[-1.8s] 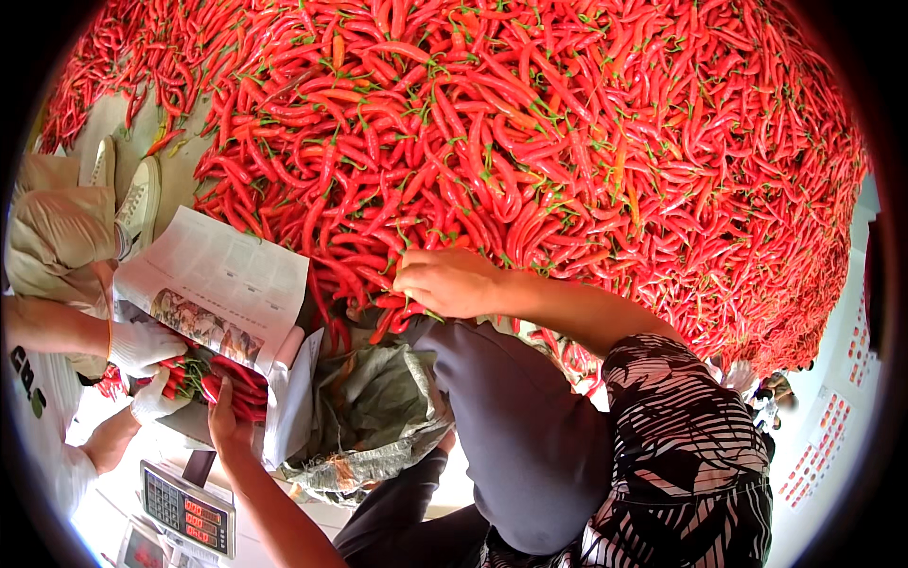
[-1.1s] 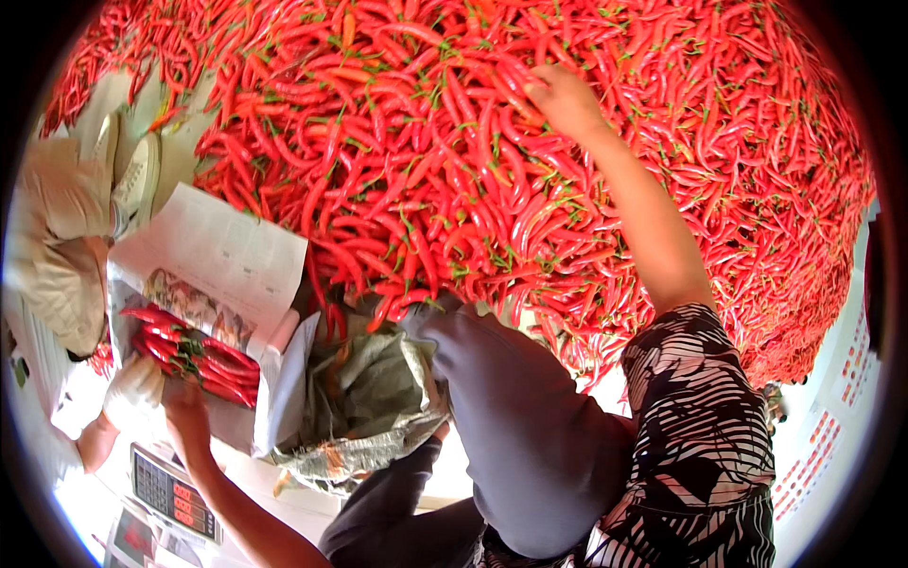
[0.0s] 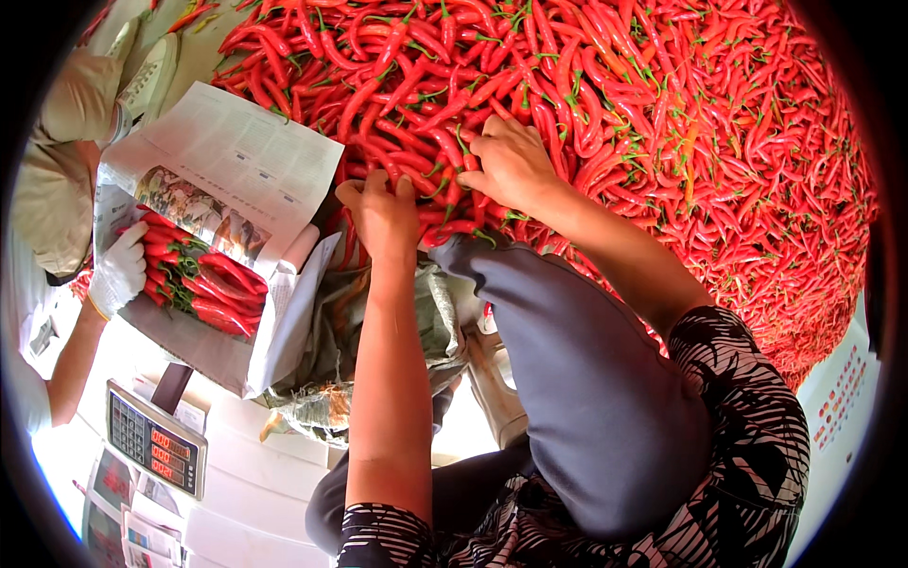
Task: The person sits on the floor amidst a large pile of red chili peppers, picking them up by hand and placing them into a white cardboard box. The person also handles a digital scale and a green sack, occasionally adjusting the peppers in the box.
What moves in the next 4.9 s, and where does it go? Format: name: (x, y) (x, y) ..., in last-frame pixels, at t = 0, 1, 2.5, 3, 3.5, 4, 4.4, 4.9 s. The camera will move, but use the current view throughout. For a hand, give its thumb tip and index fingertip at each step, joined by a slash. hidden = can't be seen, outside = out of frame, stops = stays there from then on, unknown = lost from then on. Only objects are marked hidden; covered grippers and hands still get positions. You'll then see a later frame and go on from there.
bunch of red chili peppers: hidden (451, 98) (423, 226) (293, 287) (195, 313) (179, 308) (213, 289) (228, 294)
left hand: (397, 178)/(379, 177) (427, 194)/(433, 173) (400, 195)/(424, 171) (257, 285)/(322, 223) (220, 280)/(223, 272) (223, 279)/(187, 273) (241, 280)/(192, 270) (209, 279)/(211, 281)
right hand: (468, 178)/(482, 156) (438, 137)/(456, 107) (436, 245)/(407, 210) (301, 275)/(303, 234) (210, 276)/(205, 245) (243, 282)/(229, 279) (418, 205)/(408, 200) (404, 230)/(398, 226)

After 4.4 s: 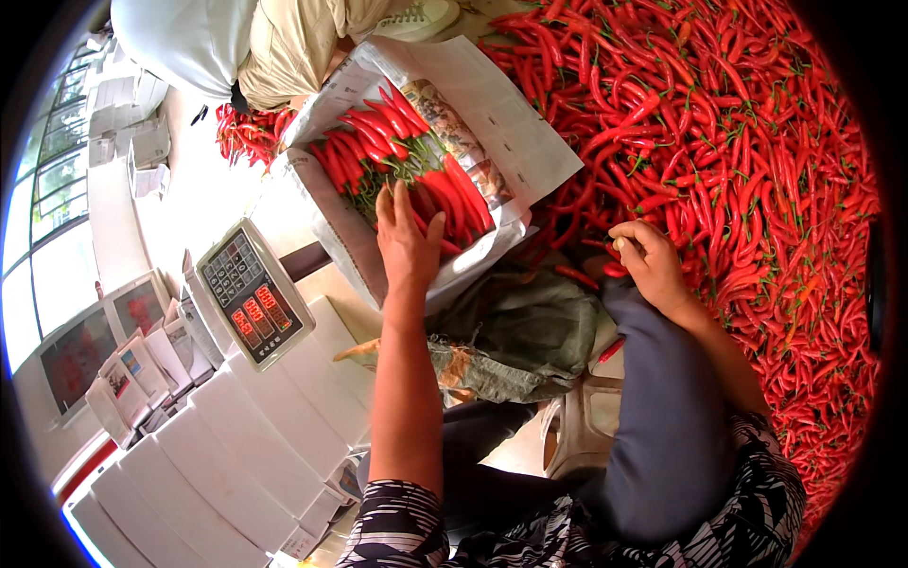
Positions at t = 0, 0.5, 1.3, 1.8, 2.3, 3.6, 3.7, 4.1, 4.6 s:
bunch of red chili peppers: hidden hidden hidden hidden hidden hidden hidden (720, 209) (630, 205)
left hand: (440, 216)/(403, 180) (411, 197)/(407, 200) (498, 356)/(483, 351) (606, 255)/(603, 252) (725, 223)/(737, 198) (673, 240)/(667, 225) (686, 237)/(682, 224) (719, 229)/(712, 214) (632, 228)/(624, 206)
right hand: (621, 240)/(615, 232) (593, 255)/(589, 249) (619, 264)/(611, 258) (761, 236)/(767, 223) (784, 192)/(792, 189) (760, 199)/(758, 191) (755, 206)/(755, 199) (775, 193)/(765, 204) (726, 214)/(730, 208)

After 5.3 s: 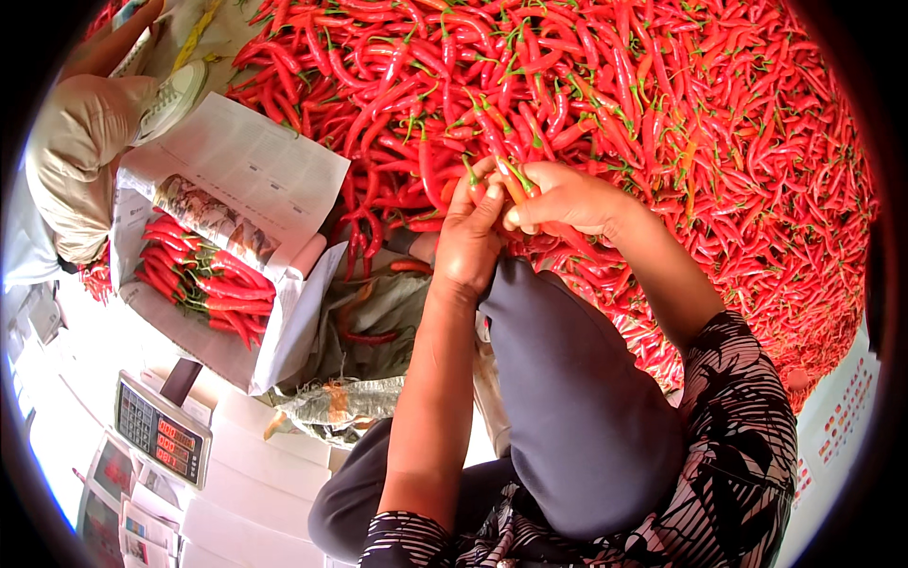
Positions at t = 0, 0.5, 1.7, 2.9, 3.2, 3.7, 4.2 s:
bunch of red chili peppers: (478, 196) (475, 240) (423, 232) (409, 245) (394, 224) (391, 262) (408, 265)
pair of red chili peppers: (516, 186) (513, 209) hidden hidden hidden hidden hidden
long red chili pepper: hidden hidden hidden (413, 179) (415, 213) hidden hidden
left hand: (494, 185)/(496, 161) (458, 206)/(470, 186) (439, 232)/(424, 202) (401, 224)/(405, 205) (406, 221)/(402, 198) (388, 247)/(388, 236) (397, 243)/(415, 226)
right hand: (510, 210)/(489, 193) (482, 191)/(455, 172) (413, 150)/(412, 147) (430, 158)/(419, 150) (428, 233)/(439, 220) (474, 174)/(472, 158) (437, 222)/(414, 220)

